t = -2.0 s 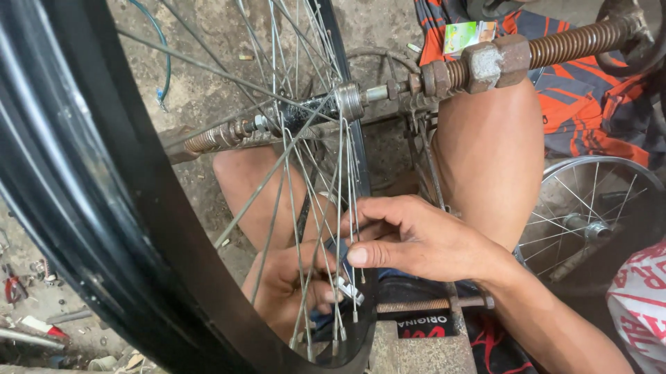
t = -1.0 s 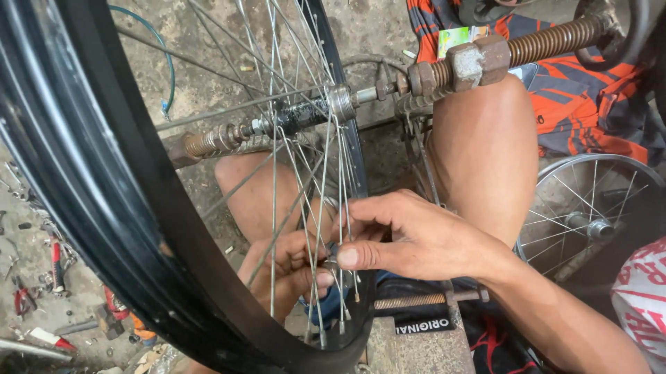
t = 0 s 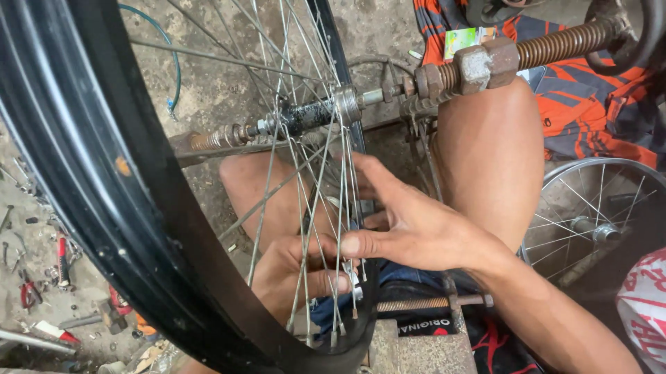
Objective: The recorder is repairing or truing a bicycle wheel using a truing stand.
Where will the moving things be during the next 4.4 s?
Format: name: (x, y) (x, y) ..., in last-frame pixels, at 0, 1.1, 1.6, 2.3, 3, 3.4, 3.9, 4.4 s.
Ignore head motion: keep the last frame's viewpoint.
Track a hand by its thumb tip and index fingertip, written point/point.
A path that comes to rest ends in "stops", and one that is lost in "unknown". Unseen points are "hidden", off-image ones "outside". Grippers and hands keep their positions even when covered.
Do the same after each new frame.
left hand: (345, 283)/(354, 266) (348, 289)/(352, 274) (342, 294)/(347, 265) (334, 278)/(337, 272) (339, 297)/(355, 261) (342, 290)/(353, 271) (347, 286)/(350, 276) (364, 280)/(341, 283)
right hand: (345, 245)/(343, 155) (345, 250)/(324, 171) (343, 245)/(328, 177) (337, 248)/(327, 203) (353, 219)/(344, 183) (345, 240)/(348, 150) (344, 247)/(346, 154) (344, 256)/(347, 152)

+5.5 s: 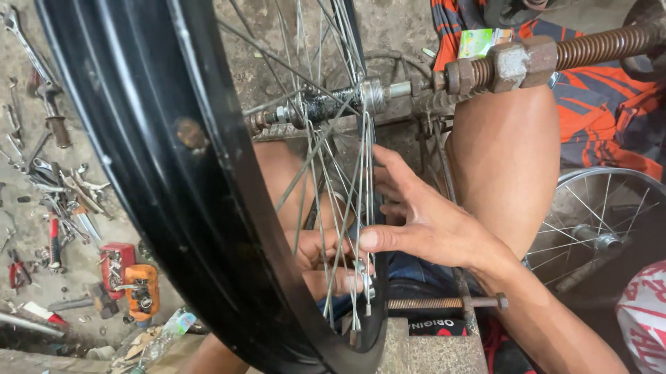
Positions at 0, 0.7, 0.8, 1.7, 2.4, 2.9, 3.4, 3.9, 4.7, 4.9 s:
left hand: (361, 283)/(366, 269) (354, 282)/(349, 270) (351, 279)/(352, 267) (349, 267)/(359, 249) (381, 272)/(355, 266) (366, 282)/(355, 274) (349, 274)/(358, 266) (351, 285)/(369, 267) (373, 290)/(374, 267) (377, 283)/(375, 264)

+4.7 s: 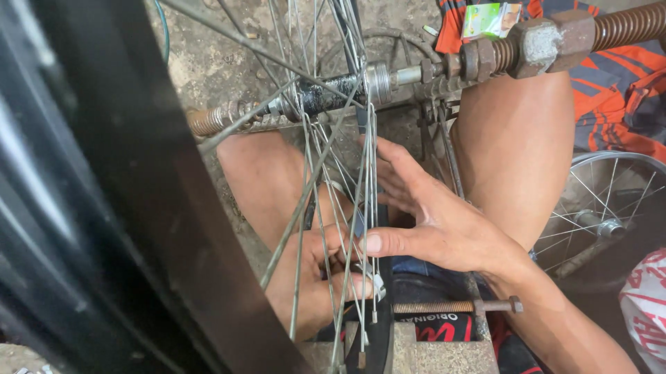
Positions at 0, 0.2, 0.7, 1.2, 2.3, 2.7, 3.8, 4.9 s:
round metal spoke wrench: (373, 282) (371, 283) (369, 281) (360, 283) (367, 286) (323, 252) (330, 257) (352, 271)
left hand: (372, 292)/(373, 267) (376, 286)/(373, 264) (381, 277)/(366, 277) (351, 275)/(361, 267) (372, 287)/(366, 272) (316, 259)/(316, 238) (319, 265)/(323, 247) (343, 270)/(343, 261)
right hand: (366, 247)/(364, 141) (366, 248)/(366, 140) (367, 247)/(366, 140) (366, 247)/(373, 139) (366, 251)/(367, 140) (375, 240)/(371, 143) (391, 231)/(367, 178) (365, 247)/(355, 176)

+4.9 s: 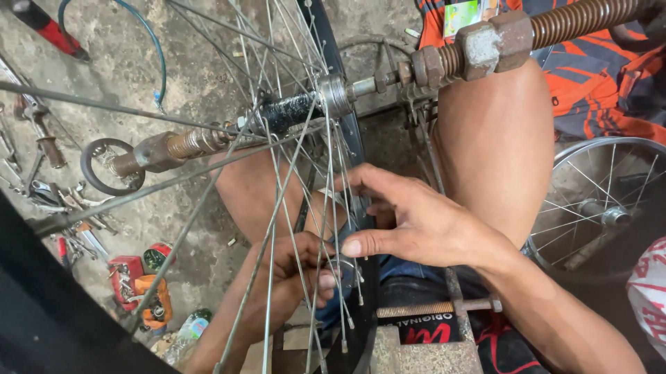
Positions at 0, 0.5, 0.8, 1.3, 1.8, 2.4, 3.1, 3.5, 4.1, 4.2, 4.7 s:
round metal spoke wrench: (342, 274) (353, 276) (352, 277) (354, 276) (357, 284) (349, 285) (355, 285) (354, 291) (355, 292) (353, 292) (354, 286)
left hand: (334, 274)/(333, 265) (340, 273)/(349, 263) (349, 289)/(358, 268) (352, 280)/(340, 271) (361, 279)/(338, 281) (339, 293)/(353, 270) (354, 295)/(361, 268) (361, 296)/(358, 275) (338, 293)/(338, 286) (342, 303)/(338, 293) (338, 287)/(343, 278)
right hand: (346, 250)/(337, 182) (348, 253)/(333, 182) (348, 253)/(336, 188) (346, 253)/(352, 174) (347, 258)/(347, 150) (349, 257)/(347, 154) (348, 258)/(344, 154) (350, 258)/(348, 157) (348, 258)/(348, 155) (347, 258)/(351, 155) (346, 260)/(354, 154)

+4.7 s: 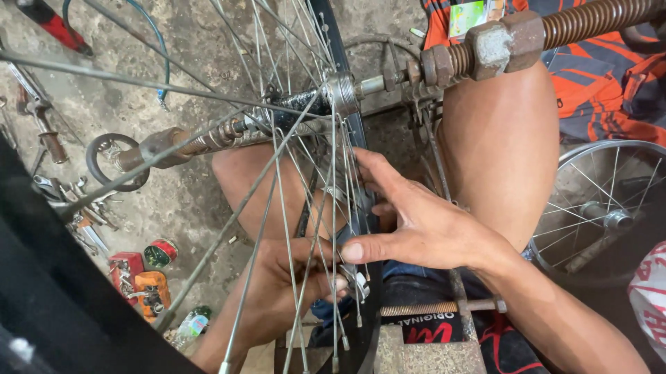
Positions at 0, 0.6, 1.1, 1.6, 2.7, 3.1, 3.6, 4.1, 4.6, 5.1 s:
left hand: (339, 283)/(344, 274) (344, 276)/(353, 271) (347, 286)/(350, 272) (354, 293)/(358, 275) (362, 289)/(344, 286) (339, 282)/(343, 272) (340, 286)/(353, 274) (343, 291)/(353, 276) (352, 294)/(355, 274) (351, 297)/(348, 275)
right hand: (348, 255)/(357, 151) (350, 253)/(355, 151) (349, 253)/(352, 151) (347, 260)/(342, 154) (347, 261)/(345, 153) (347, 256)/(352, 151) (348, 256)/(353, 152) (348, 257)/(348, 155) stops

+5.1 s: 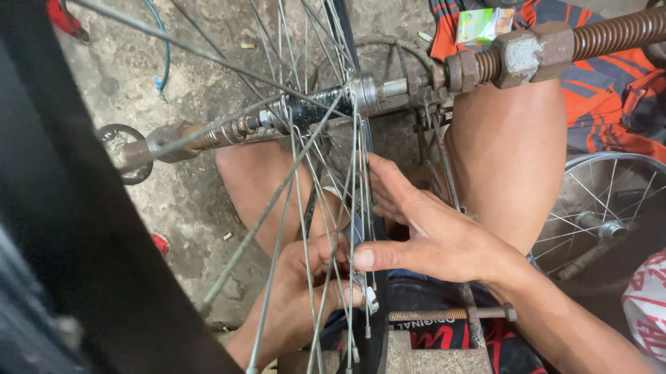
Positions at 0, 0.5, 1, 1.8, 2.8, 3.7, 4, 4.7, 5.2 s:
round metal spoke wrench: (365, 294) (359, 292) (319, 262) (330, 274) (355, 278) (364, 283) (364, 288) (357, 284) (364, 287)
left hand: (360, 299)/(358, 277) (347, 290)/(348, 280) (306, 259)/(305, 247) (322, 274)/(317, 263) (340, 274)/(346, 266) (362, 290)/(360, 268) (364, 289)/(351, 275) (343, 280)/(352, 270) (360, 292)/(366, 271)
right hand: (358, 263)/(357, 154) (361, 257)/(361, 150) (376, 225)/(369, 158) (370, 232)/(363, 182) (374, 240)/(363, 202) (378, 242)/(360, 183) (368, 246)/(364, 186) (365, 255)/(366, 152) (364, 255)/(362, 150)

